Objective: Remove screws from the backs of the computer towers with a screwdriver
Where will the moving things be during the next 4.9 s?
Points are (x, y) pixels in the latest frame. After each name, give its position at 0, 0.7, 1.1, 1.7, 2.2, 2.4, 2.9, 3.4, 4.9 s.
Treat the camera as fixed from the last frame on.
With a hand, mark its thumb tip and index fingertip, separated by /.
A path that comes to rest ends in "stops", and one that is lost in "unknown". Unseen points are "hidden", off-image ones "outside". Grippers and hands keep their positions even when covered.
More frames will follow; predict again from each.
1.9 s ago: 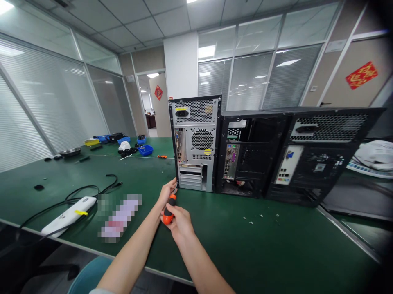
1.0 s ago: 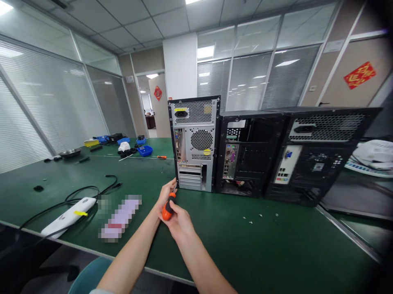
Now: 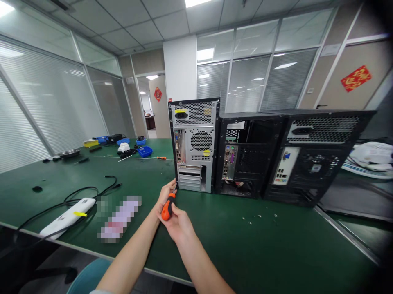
right hand: (171, 203)/(170, 200) (173, 206)/(173, 201) (172, 198)/(173, 200) (169, 205)/(173, 203) (170, 205)/(172, 202) (170, 206)/(171, 203) (171, 205)/(171, 202) (171, 206)/(172, 200) (162, 210)/(170, 207)

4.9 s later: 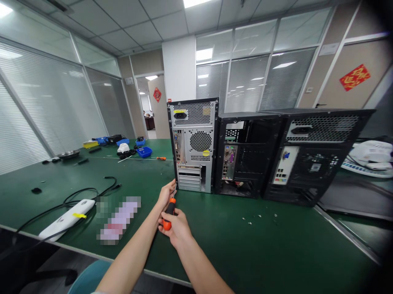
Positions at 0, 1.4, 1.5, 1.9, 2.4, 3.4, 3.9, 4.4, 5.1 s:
right hand: (161, 211)/(169, 208) (168, 207)/(166, 206) (168, 207)/(167, 206) (169, 208)/(168, 207) (170, 208)/(168, 207) (171, 209)/(169, 205) (174, 207)/(169, 206) (161, 221)/(167, 214) (176, 217)/(175, 203)

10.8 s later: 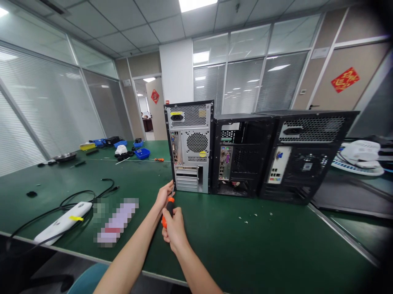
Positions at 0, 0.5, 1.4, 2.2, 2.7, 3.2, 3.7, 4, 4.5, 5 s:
right hand: (163, 207)/(171, 213) (166, 203)/(170, 212) (171, 206)/(167, 209) (172, 204)/(167, 204) (171, 204)/(167, 203) (172, 206)/(165, 207) (165, 224)/(175, 201) (173, 221)/(169, 204) (175, 209)/(170, 204) (172, 212)/(168, 204)

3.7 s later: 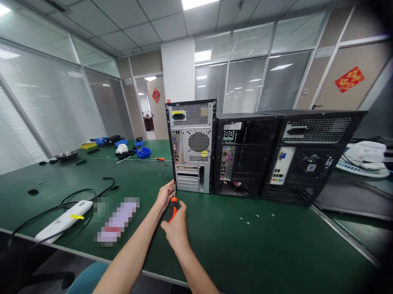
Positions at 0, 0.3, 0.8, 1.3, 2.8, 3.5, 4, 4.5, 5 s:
right hand: (166, 224)/(176, 201) (174, 221)/(170, 204) (176, 209)/(171, 204) (173, 212)/(169, 204) (173, 204)/(177, 204) (180, 203)/(179, 205) (182, 203)/(180, 204) (177, 203)/(175, 202) (172, 205)/(170, 199)

